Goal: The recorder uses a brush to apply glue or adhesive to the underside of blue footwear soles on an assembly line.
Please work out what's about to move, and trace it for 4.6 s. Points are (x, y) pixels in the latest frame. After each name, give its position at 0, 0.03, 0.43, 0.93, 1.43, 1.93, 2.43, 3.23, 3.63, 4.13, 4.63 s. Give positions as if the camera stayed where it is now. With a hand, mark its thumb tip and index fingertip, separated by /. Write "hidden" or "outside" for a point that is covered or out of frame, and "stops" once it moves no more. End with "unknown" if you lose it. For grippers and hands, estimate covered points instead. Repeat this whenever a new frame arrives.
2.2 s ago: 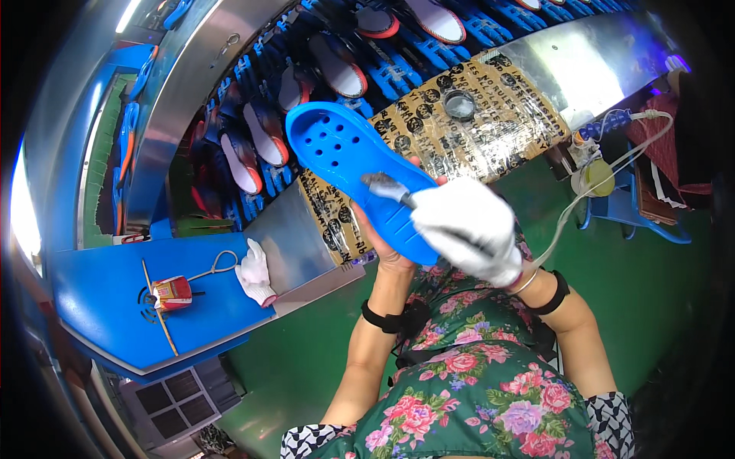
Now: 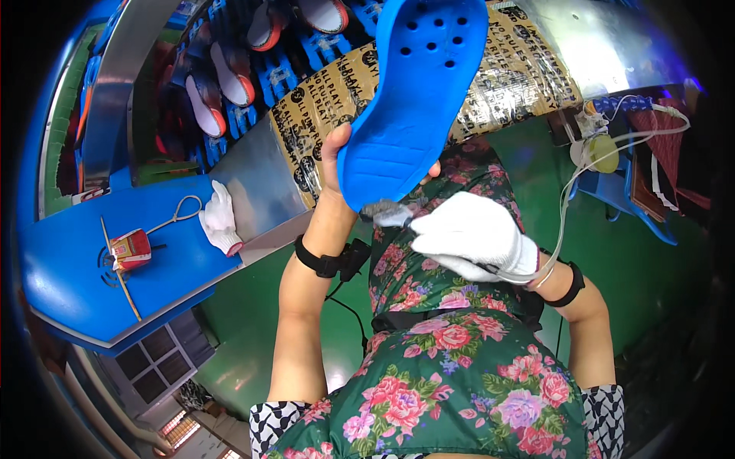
blue shoe sole with orange edge: (410, 98) (410, 100) (393, 92) (415, 128) (379, 104) (120, 126) (79, 66) (79, 58) stops
glue brush with feed tube: (427, 229) (424, 235) (427, 220) (476, 100) (436, 209) (450, 155) (419, 155) (496, 121) (480, 121) (480, 110) (459, 94)
left hand: (332, 120)/(423, 105) (331, 121)/(424, 104) (315, 112)/(425, 88) (361, 140)/(431, 131) (329, 130)/(410, 109) (88, 234)/(131, 79) (74, 93)/(89, 78) unknown
right hand: (432, 249)/(422, 242) (429, 257)/(420, 250) (432, 235)/(430, 219) (474, 114)/(472, 96) (432, 222)/(425, 202) (468, 157)/(460, 140) (425, 154)/(417, 143) (499, 123)/(492, 109) (484, 121)/(474, 108) (478, 109)/(472, 95) (454, 105)/(439, 78)

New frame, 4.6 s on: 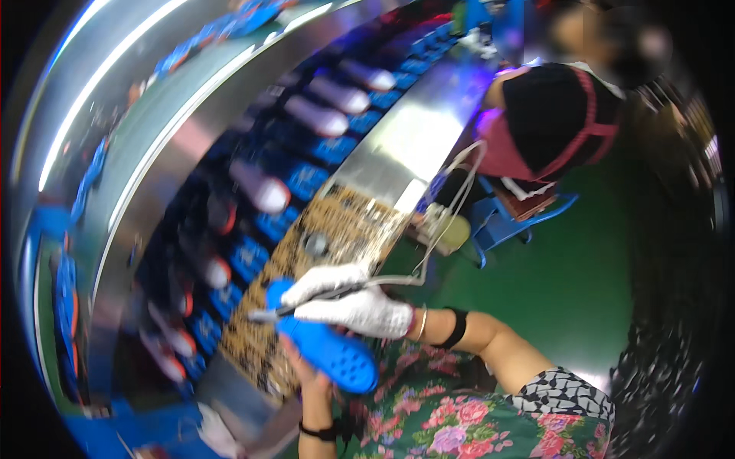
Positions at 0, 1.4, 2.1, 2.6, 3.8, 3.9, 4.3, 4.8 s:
blue shoe sole with orange edge: (320, 341) (299, 335) (280, 345) (269, 348) (279, 334) (282, 337) (297, 333) (269, 341)
glue brush with feed tube: (304, 305) (303, 351) (320, 371) (324, 359) (349, 389) (351, 392) (343, 373) (341, 320)
left hand: (272, 341)/(307, 310) (270, 363)/(294, 320) (249, 363)/(299, 322) (239, 369)/(275, 321) (233, 333)/(290, 303) (234, 332)/(293, 305) (253, 317)/(306, 307) (249, 360)/(258, 332)
right hand: (304, 313)/(292, 302) (318, 363)/(300, 361) (333, 377)/(314, 378) (332, 367)/(319, 362) (359, 396)/(343, 396) (363, 399)/(352, 397) (350, 379)/(340, 379) (346, 318)/(338, 312)

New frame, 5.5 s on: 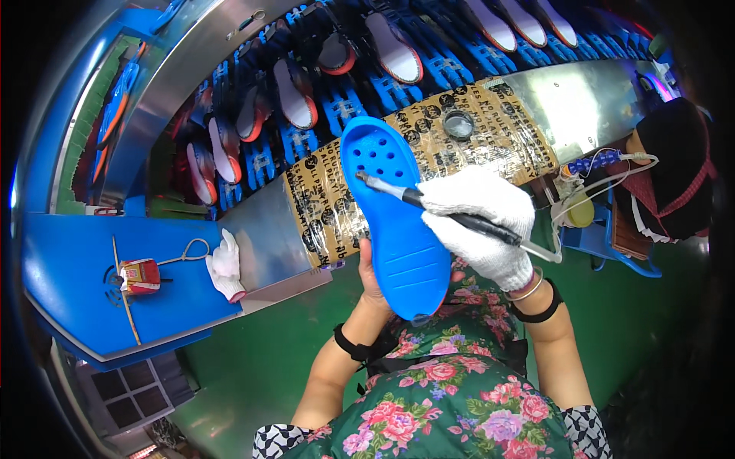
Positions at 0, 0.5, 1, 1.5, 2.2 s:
blue shoe sole with orange edge: (397, 218) (393, 219) (366, 196) (351, 186) (366, 177)
glue brush with feed tube: (431, 204) (419, 233) (415, 222) (406, 270) (425, 267)
left hand: (352, 240)/(427, 213) (364, 240)/(404, 215) (340, 220)/(390, 180) (327, 211)/(398, 173) (324, 205)/(390, 165)
right hand: (433, 217)/(433, 197) (422, 246)/(415, 233) (420, 242)/(417, 227) (408, 281)/(402, 272) (424, 278)/(422, 268)

